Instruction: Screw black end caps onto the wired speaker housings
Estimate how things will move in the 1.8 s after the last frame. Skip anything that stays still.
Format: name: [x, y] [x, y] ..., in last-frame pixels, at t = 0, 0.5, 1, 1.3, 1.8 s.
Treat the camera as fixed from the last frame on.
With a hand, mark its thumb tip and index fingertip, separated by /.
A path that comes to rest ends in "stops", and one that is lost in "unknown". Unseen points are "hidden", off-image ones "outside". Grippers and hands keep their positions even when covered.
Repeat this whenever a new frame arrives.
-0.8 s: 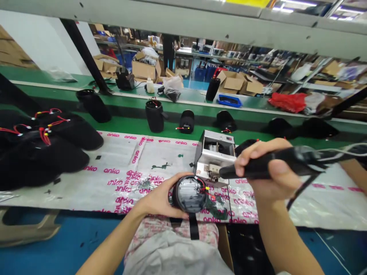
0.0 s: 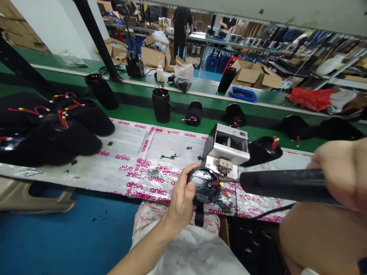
black electric screwdriver: [302, 163] hidden hidden hidden [262, 116]
left hand: [191, 181]/[198, 165] [189, 174]/[202, 166] [216, 200]/[200, 165] stops

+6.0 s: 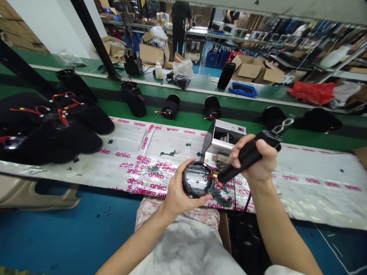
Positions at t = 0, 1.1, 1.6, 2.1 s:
black electric screwdriver: [251, 154] hidden hidden [293, 164]
left hand: [213, 197]/[192, 160] [214, 199]/[194, 162] [215, 199]/[195, 161] [189, 194]/[190, 184]

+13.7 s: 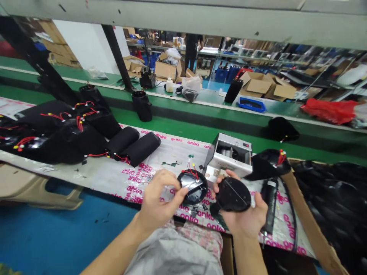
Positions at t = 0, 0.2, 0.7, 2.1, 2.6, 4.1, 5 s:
round black end cap: [233, 195] [222, 190] [233, 190] [215, 183] [203, 190] [187, 187] [189, 187]
left hand: [181, 180]/[176, 186] [191, 176]/[193, 175] [204, 176]/[204, 178] [203, 178]/[203, 178] [195, 180]/[199, 179] [178, 175]/[188, 168] [183, 210]/[180, 170]
right hand: [252, 189]/[227, 174] [238, 188]/[222, 170] [251, 190]/[230, 168] [228, 190]/[209, 160] [197, 206]/[199, 164] [200, 181]/[199, 174] [194, 206]/[201, 177]

